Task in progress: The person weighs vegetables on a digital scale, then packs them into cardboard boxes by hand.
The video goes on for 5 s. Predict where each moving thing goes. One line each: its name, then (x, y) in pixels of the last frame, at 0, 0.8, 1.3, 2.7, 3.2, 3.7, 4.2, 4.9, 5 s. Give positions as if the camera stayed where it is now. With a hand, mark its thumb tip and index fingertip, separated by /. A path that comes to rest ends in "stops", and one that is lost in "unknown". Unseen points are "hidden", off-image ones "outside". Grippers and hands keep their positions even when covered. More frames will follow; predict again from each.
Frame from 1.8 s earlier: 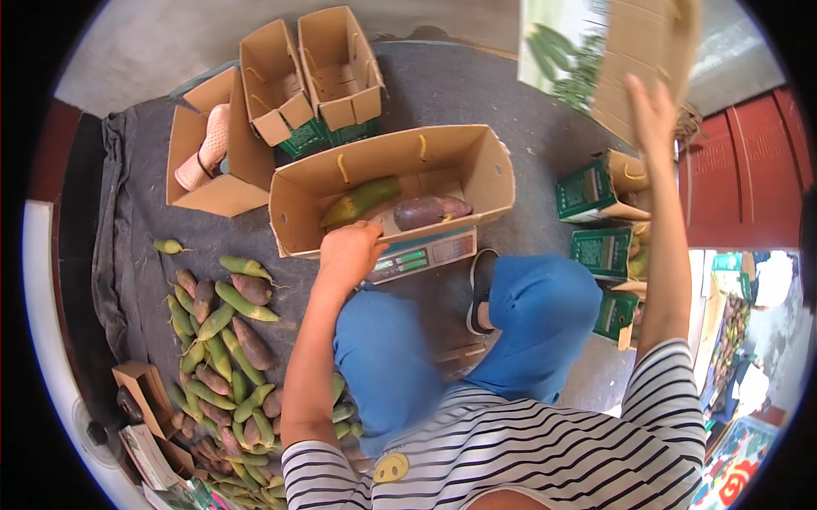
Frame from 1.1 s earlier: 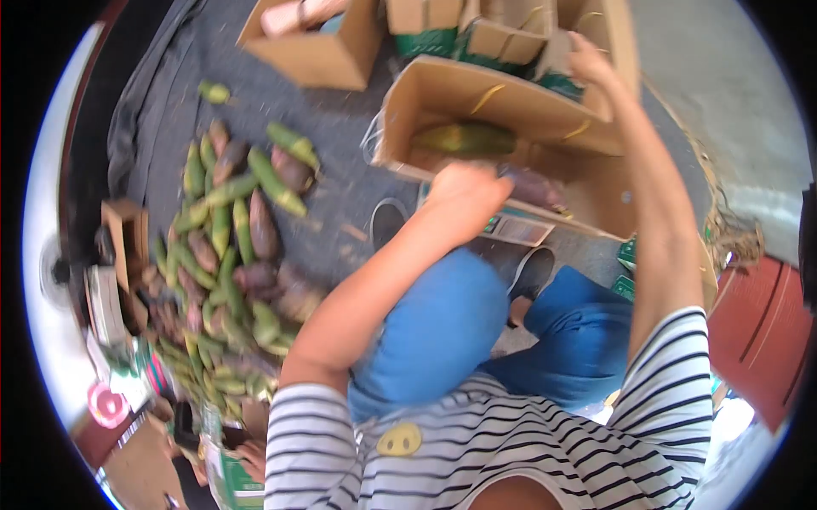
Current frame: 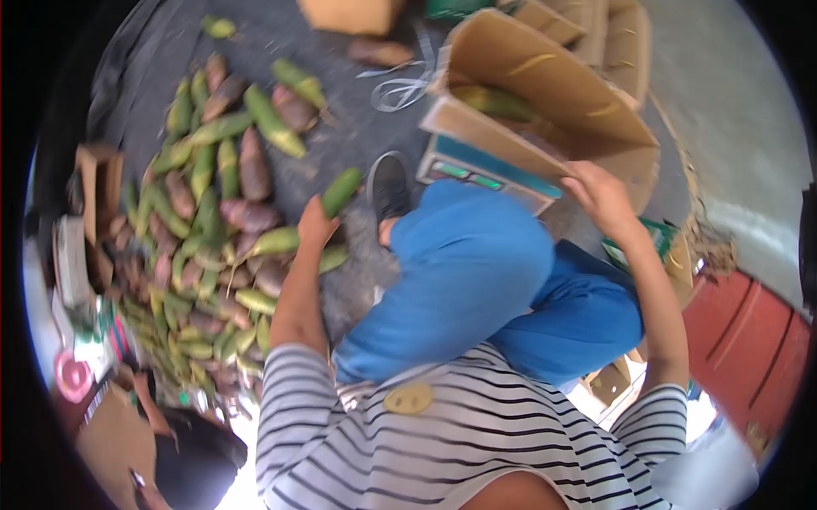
green and white cardboard box with green flap: hidden (742, 333) (684, 290) (681, 116) (680, 108) (675, 103) (679, 101) (695, 127) (694, 129)
green radish: (340, 193) (536, 129) (529, 139) stops
left hand: (338, 220)/(320, 197) (557, 154)/(564, 117) (530, 175)/(534, 158) (535, 170)/(537, 157) (535, 170)/(535, 157) (523, 170)/(521, 155) (531, 165)/(532, 150) (535, 170)/(539, 156) (535, 171)/(538, 157)
right hand: (570, 181)/(567, 168) (712, 278)/(729, 261) (686, 362)/(673, 366) (644, 124)/(645, 137) (634, 110)/(640, 114) (675, 120)/(682, 122) (645, 113)/(650, 118) (654, 159)/(662, 152) (658, 179)/(664, 169)

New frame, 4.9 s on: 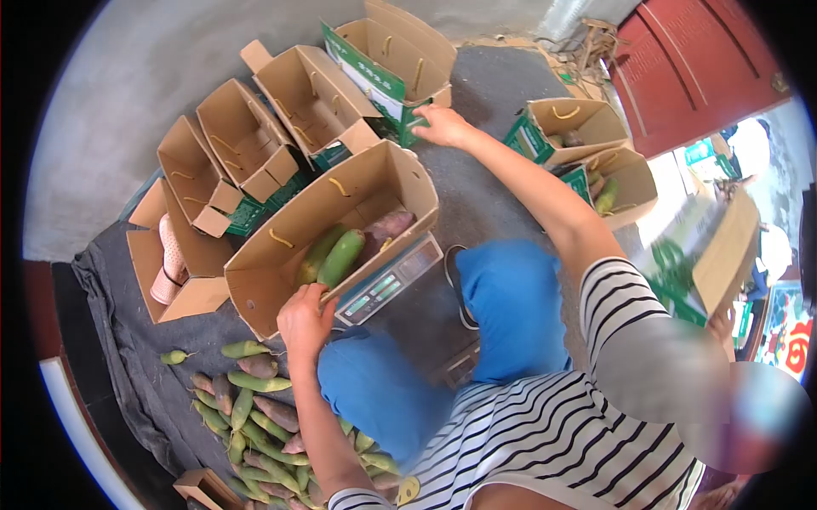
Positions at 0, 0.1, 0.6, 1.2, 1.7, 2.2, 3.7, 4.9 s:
green and white cardboard box: (696, 259) (696, 259) (622, 153) (591, 35) (471, 77) (476, 87) (439, 117) (439, 117)
left hand: (334, 300)/(324, 293) (334, 301)/(326, 293) (341, 304)/(324, 289) (339, 303)/(326, 293) (338, 296)/(327, 287) (339, 296)/(327, 289) (247, 344)/(235, 335) (332, 378)/(306, 379)
right hand: (415, 130)/(417, 112) (428, 142)/(426, 124) (624, 160)/(652, 137) (590, 41)/(601, 19) (458, 97)/(455, 90) (464, 119)/(458, 109) (626, 337)/(623, 336) (366, 281)/(337, 266)

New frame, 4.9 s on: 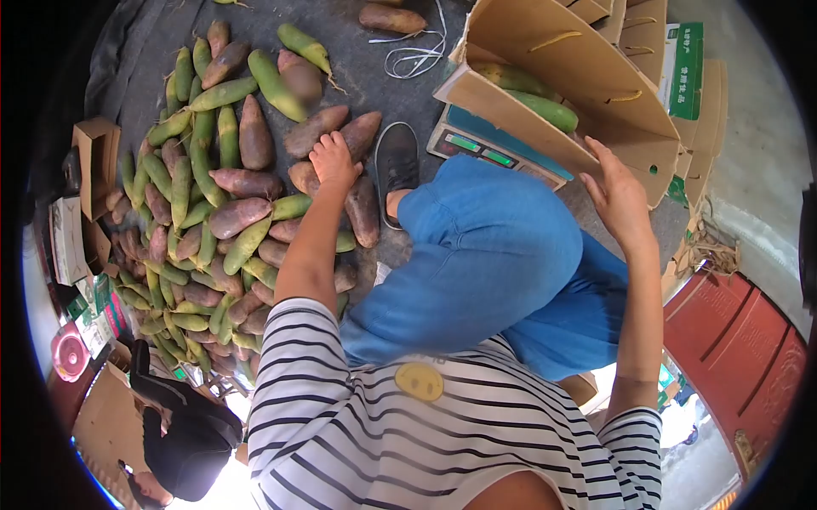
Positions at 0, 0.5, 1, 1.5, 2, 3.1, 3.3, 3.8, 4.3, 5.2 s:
reddish purple radish: (359, 135) (358, 131) (527, 44) (479, 52) stops
reddish purple radish: (304, 177) (304, 177) (304, 177) (304, 177) (307, 172) (553, 84) stops
long purple radish: hidden hidden hidden hidden hidden (366, 139) (370, 172) (368, 122) (363, 112) (554, 108)
left hand: (356, 163)/(335, 137) (368, 159)/(335, 140) (566, 92)/(581, 6) (360, 205)/(344, 196) (327, 164)/(310, 195) (380, 156)/(364, 137) (360, 218)/(344, 201) (370, 159)/(354, 123) (380, 124)/(349, 98) (356, 231)/(352, 201)
right hand: (586, 175)/(593, 138) (590, 171)/(592, 142) (592, 175)/(590, 162) stops

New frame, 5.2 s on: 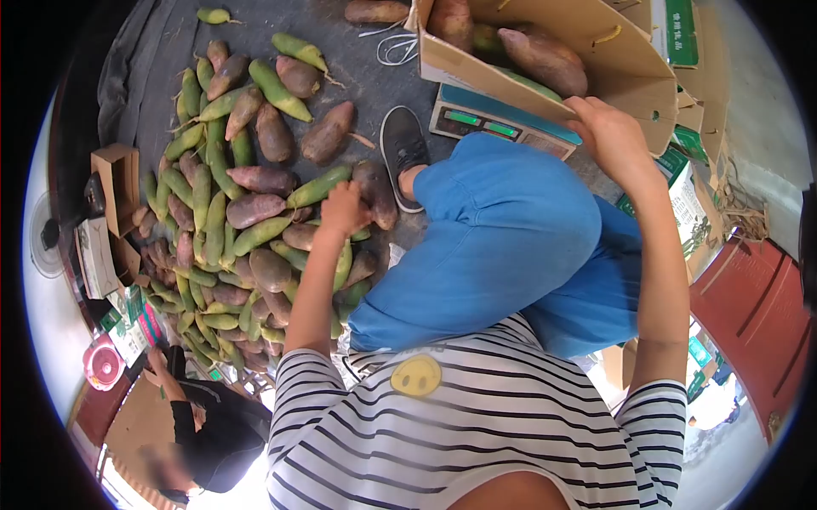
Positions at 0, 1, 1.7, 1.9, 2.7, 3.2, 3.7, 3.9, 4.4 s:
short dark purple radish: hidden (319, 234) (506, 34) (495, 27) stops
large purple radish: (375, 193) hidden hidden hidden (375, 193) (381, 197) (320, 160) (283, 91) (572, 95)
left hand: (364, 214)/(357, 186) (332, 204)/(329, 207) (527, 38)/outside (420, 80)/(405, 49) (381, 187)/(347, 173) (388, 171)/(353, 170) (333, 163)/(281, 157) (291, 115)/(187, 130) (534, 55)/outside
right hand: (575, 123)/(576, 111) (570, 130)/(564, 121) (566, 131)/(560, 125) (552, 137)/(542, 118) (575, 130)/(575, 116) (574, 125)/(573, 112) (573, 129)/(573, 118) (582, 130)/(579, 120) (585, 129)/(578, 119)

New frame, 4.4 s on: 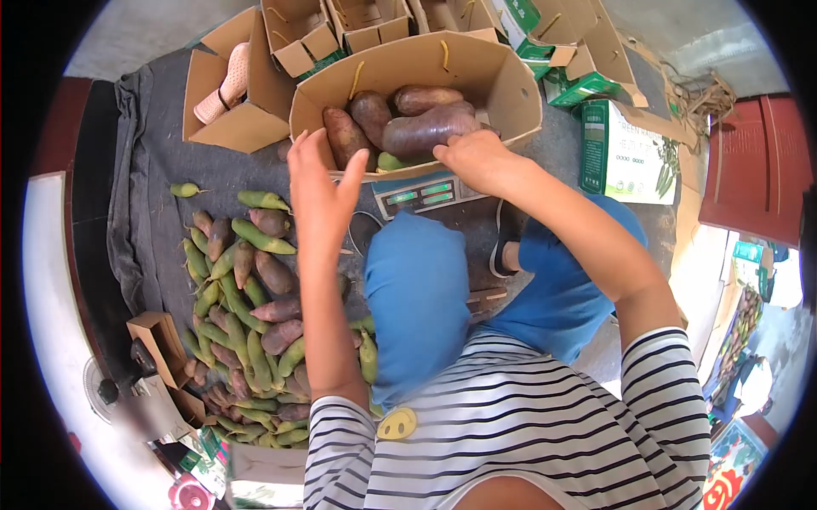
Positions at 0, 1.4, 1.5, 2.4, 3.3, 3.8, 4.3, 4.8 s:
green and white cardboard box: (651, 315) (651, 315) (651, 315) (651, 315) (651, 315) (642, 307) stops
left hand: (359, 154)/(319, 131) (425, 135)/(410, 115) (414, 125)/(397, 107) (378, 93)/(363, 79) (406, 115)/(386, 93) (417, 112)/(395, 91) (421, 113)/(400, 94) (436, 125)/(415, 106)
right hand: (456, 162)/(450, 157) (523, 161)/(515, 137) (527, 162)/(519, 141) (492, 177)/(483, 157) (658, 221)/(663, 207) (642, 289)/(645, 296) (625, 307)/(630, 312) (620, 319)/(623, 323)

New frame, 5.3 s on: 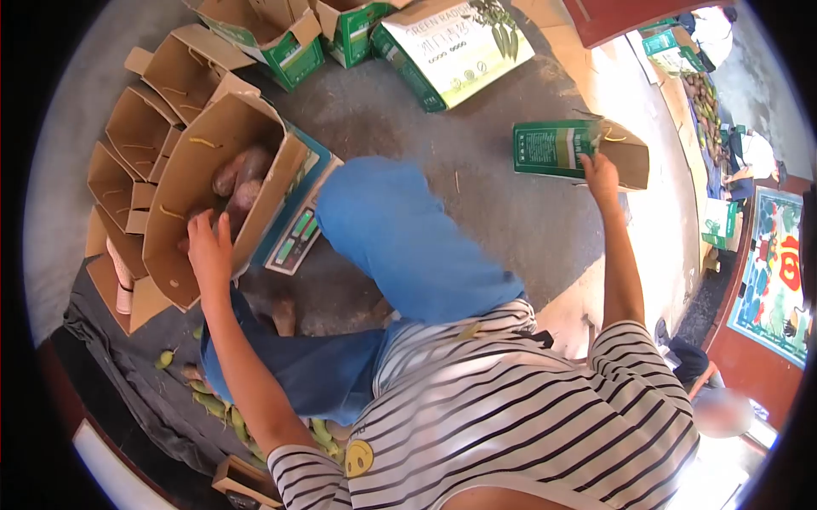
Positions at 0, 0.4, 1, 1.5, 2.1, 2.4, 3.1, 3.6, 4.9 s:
large open cardboard box with yellow handles: (220, 198) (220, 198) (220, 198) (220, 198) (220, 198) (220, 198) (220, 198) (223, 195) (580, 242)
green and white cardboard box: (578, 150) outside outside outside outside stops
white and green radish carton: (456, 51) (456, 51) (456, 51) (456, 51) (457, 43) (501, 61) (452, 28) (452, 37) (452, 37)
left hand: (223, 216)/(209, 212) (222, 214)/(211, 212) (223, 211)/(219, 213) (223, 214)/(221, 216) (225, 213)/(222, 216) (225, 215)/(221, 217) (204, 214)/(188, 211) (178, 281)/(182, 288) (568, 197)/(561, 191)
right hand: (582, 156)/(591, 162) outside outside outside (499, 26)/(497, 27) (556, 98)/(555, 100) (478, 48)/(477, 58) (260, 127)/(296, 115) (639, 217)/(638, 221)

